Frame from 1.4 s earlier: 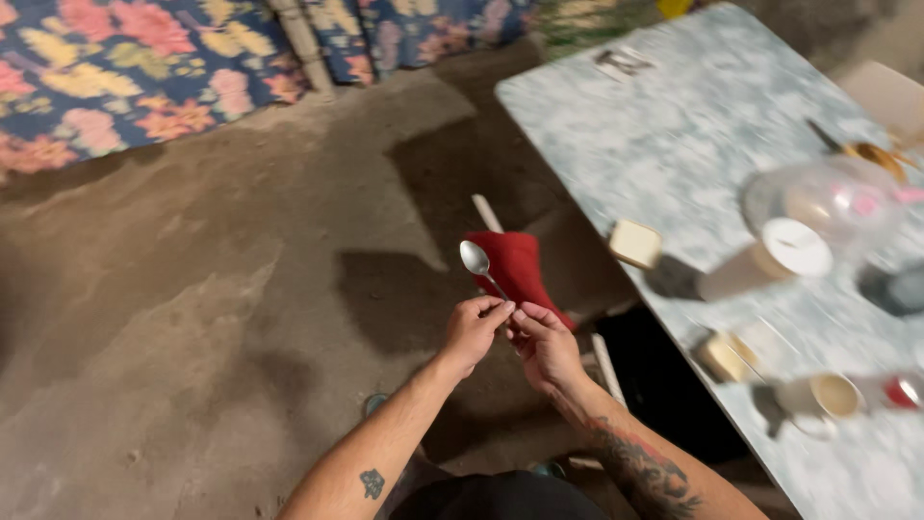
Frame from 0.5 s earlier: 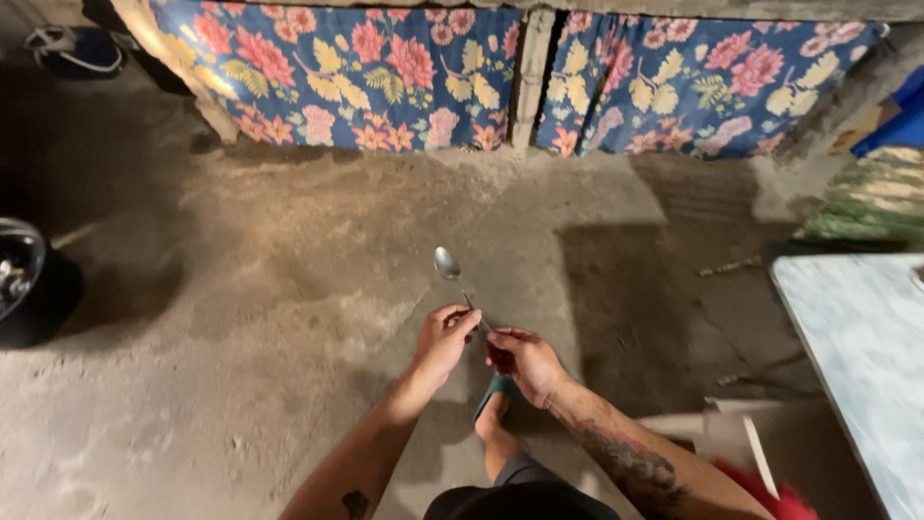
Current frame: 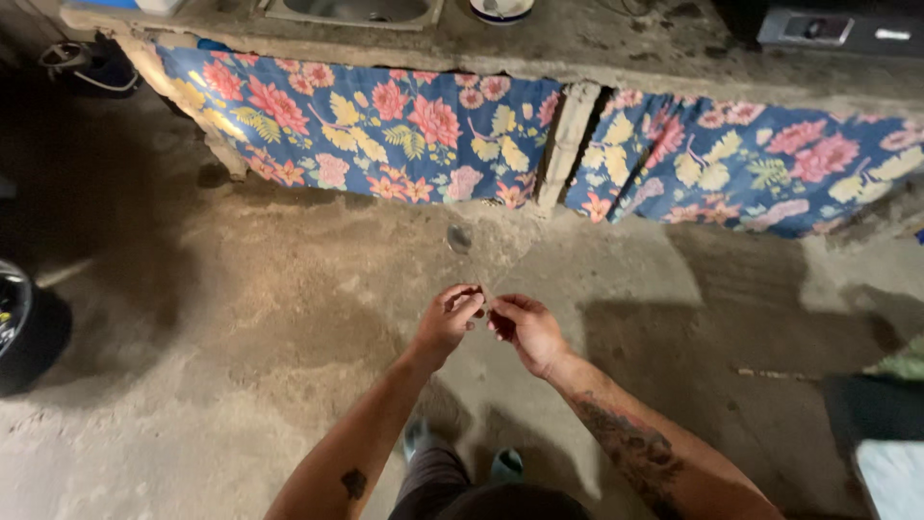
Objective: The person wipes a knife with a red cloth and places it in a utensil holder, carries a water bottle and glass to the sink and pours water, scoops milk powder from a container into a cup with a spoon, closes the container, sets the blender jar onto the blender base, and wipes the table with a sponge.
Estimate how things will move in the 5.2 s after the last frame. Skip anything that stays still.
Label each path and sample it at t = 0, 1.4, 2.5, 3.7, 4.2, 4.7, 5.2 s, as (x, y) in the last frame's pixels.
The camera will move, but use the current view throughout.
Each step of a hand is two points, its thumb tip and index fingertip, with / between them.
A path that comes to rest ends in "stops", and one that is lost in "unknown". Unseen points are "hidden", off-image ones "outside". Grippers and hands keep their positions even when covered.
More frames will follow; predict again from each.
metal spoon: (471, 269) (524, 47) hidden hidden hidden hidden hidden
left hand: (476, 295)/(481, 293) (473, 66)/(474, 72) (595, 158)/(600, 163) outside outside outside outside
right hand: (500, 302)/(492, 304) (538, 61)/(534, 69) (594, 192)/(598, 202) outside outside outside outside

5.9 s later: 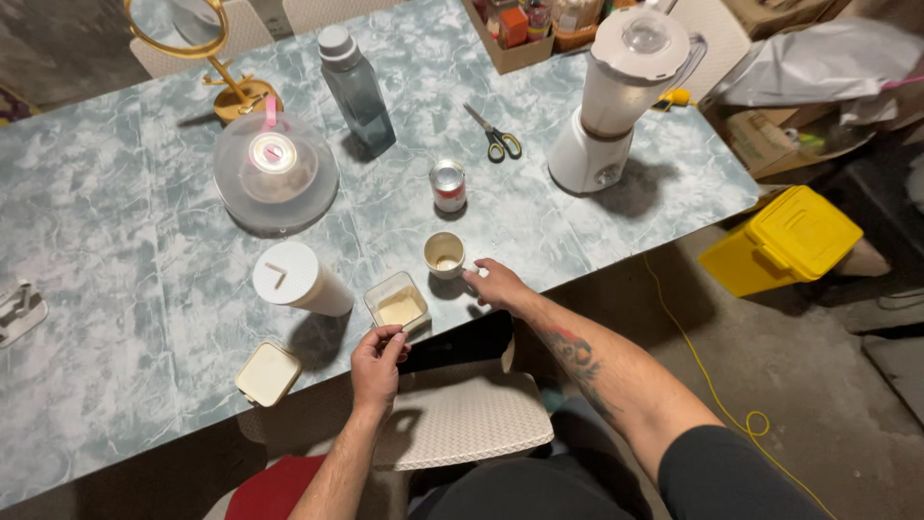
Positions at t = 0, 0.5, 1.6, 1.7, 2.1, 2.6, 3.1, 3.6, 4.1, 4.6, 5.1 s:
white mug: (445, 256) (519, 261) (626, 43) (610, 45) (563, 56) stops
black and yellow scissors: (494, 136) (494, 136) (494, 136) (494, 136) (494, 136) (494, 136) (494, 136) (494, 136) (474, 134) (493, 115) (509, 109)
left hand: (400, 335)/(403, 331) (513, 279)/(513, 277) (535, 163)/(537, 164) (531, 162)/(532, 163) (534, 188)/(533, 189) (527, 204)/(524, 204) (500, 206)/(493, 206) (485, 216)/(484, 216) (459, 253)/(456, 253) (453, 253)/(450, 251) (455, 269)/(453, 268)
right hand: (467, 275)/(478, 265) (550, 264)/(551, 277) (649, 57)/(644, 73) (632, 52)/(628, 67) (586, 59)/(584, 73) (588, 65)/(592, 62) (642, 136)/(639, 130) (552, 221)/(545, 214) (472, 167)/(473, 151) (488, 142)/(492, 133) (493, 127)/(494, 116)

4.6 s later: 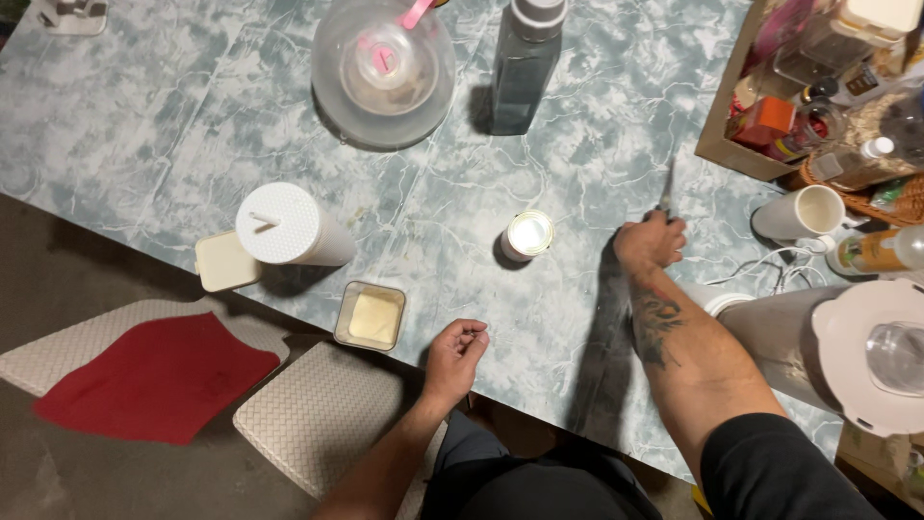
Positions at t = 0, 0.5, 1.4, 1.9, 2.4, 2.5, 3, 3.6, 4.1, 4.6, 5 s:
black and yellow scissors: (666, 202) (688, 214) (682, 226) stops
clear square container of milk powder: (371, 316) (371, 316) (371, 316) (366, 313) (358, 324) (350, 328) (361, 332) (367, 331) (368, 332) (395, 346) (646, 267)
cream square lid: (228, 261) (228, 261) (219, 255) (226, 259) (345, 317) (350, 318) (360, 321) (366, 325) (367, 326) (392, 338) (630, 253)
left hand: (485, 336)/(485, 329) (474, 349)/(474, 342) (256, 276)/(222, 272) (255, 279)/(221, 280) (362, 351)/(316, 332) (371, 350)/(322, 330) (390, 360)/(313, 308) (383, 366)/(368, 286) (385, 377)/(369, 287) (398, 368)/(397, 296) (638, 301)/(648, 201)
right hand: (632, 226)/(646, 219) (652, 215)/(665, 205) (406, 356)/(406, 283) (378, 361)/(392, 275) (401, 345)/(389, 280) (399, 329)/(386, 288) (386, 327)/(385, 295) (384, 326)/(382, 292) (383, 325)/(382, 293) (441, 340)/(438, 323) (564, 376)/(562, 371)

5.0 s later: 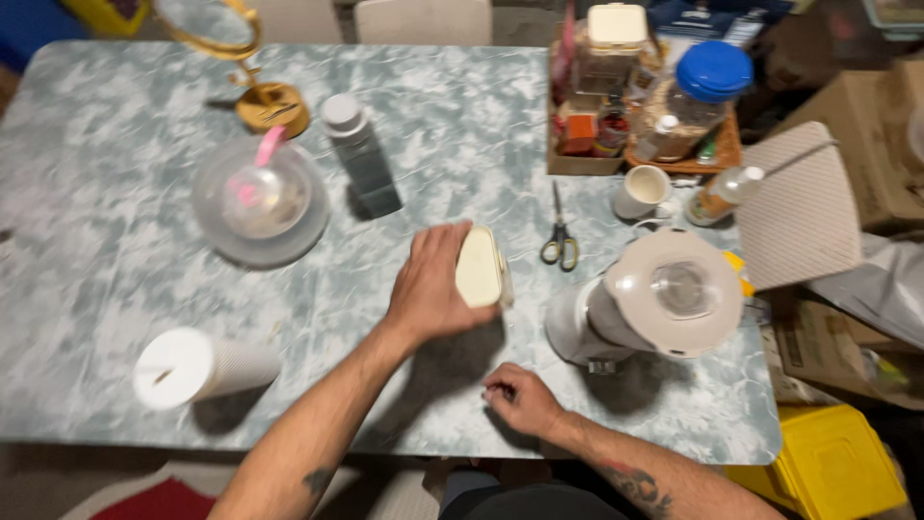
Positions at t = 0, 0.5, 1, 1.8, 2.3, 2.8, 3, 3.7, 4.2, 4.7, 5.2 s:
clear square container of milk powder: (484, 274) (594, 183) (600, 188) (586, 174) (586, 174) (586, 174) (586, 174) (586, 174) (586, 174) hidden hidden
cream square lid: (474, 267) (591, 170) (603, 180) (593, 158) (593, 158) (593, 158) (593, 158) (593, 158) (593, 158) hidden hidden
white tumbler with lid and straw: (202, 367) (202, 367) (202, 367) (202, 367) (202, 367) (202, 367) (202, 367) (181, 367) (8, 464) outside outside
red and white tin can: (411, 285) (411, 285) (411, 285) (411, 285) (411, 285) (411, 285) (411, 285) (426, 289) (324, 307) (141, 348) (30, 343)
left hand: (491, 303)/(465, 223) (601, 204)/(590, 141) (605, 217)/(600, 154) (466, 311)/(462, 295) (385, 460)/(382, 448) (326, 505)/(314, 488) (287, 462)/(245, 447) (242, 371)/(203, 352) (107, 449)/(66, 432) outside outside
right hand: (490, 393)/(488, 389) (542, 407)/(536, 396) (539, 404)/(532, 394) (507, 398)/(502, 392) (500, 435)/(496, 423) (465, 387)/(471, 358) (443, 336)/(471, 296) (406, 300)/(448, 274) (314, 328)/(345, 285) (138, 371)/(168, 319) (32, 365)/(66, 314)

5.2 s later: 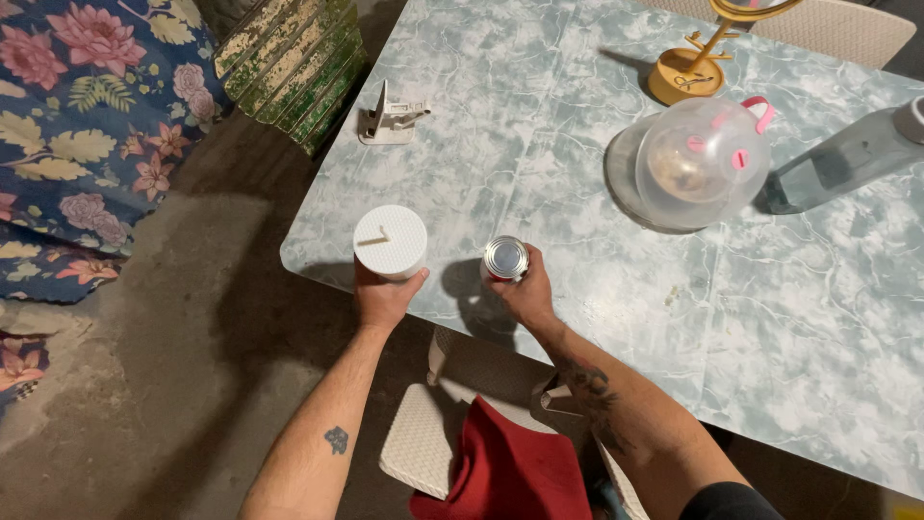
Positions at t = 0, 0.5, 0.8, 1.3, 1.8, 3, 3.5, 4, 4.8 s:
white tumbler with lid and straw: (391, 247) (395, 240) (406, 202) stops
red and white tin can: (504, 261) (450, 215) (438, 195) (438, 195) (438, 195) hidden hidden hidden hidden
left hand: (426, 271)/(382, 241) (419, 260)/(384, 231) (393, 292)/(346, 266) (369, 395)/(349, 382) (352, 467)/(341, 449) outside outside outside outside
right hand: (487, 280)/(517, 243) (437, 234)/(463, 198) (437, 210)/(450, 183) (462, 324)/(475, 289) (407, 398)/(407, 368) outside outside outside outside

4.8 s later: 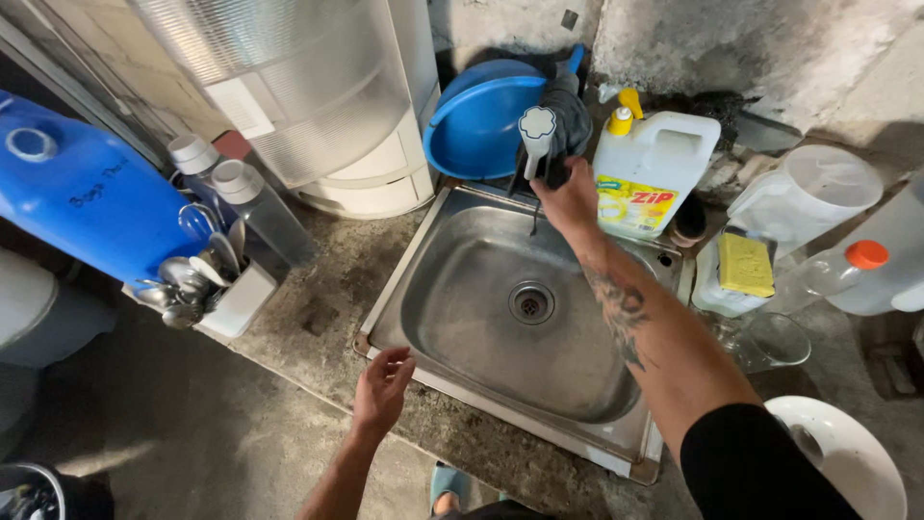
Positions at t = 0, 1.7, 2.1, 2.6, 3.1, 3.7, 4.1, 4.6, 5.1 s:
dark gray cloth: (563, 127) (858, 242) outside outside outside hidden hidden hidden hidden
left hand: (410, 362)/(407, 351) (536, 399)/(536, 374) outside outside outside unknown
right hand: (538, 181)/(565, 162) outside outside outside outside unknown

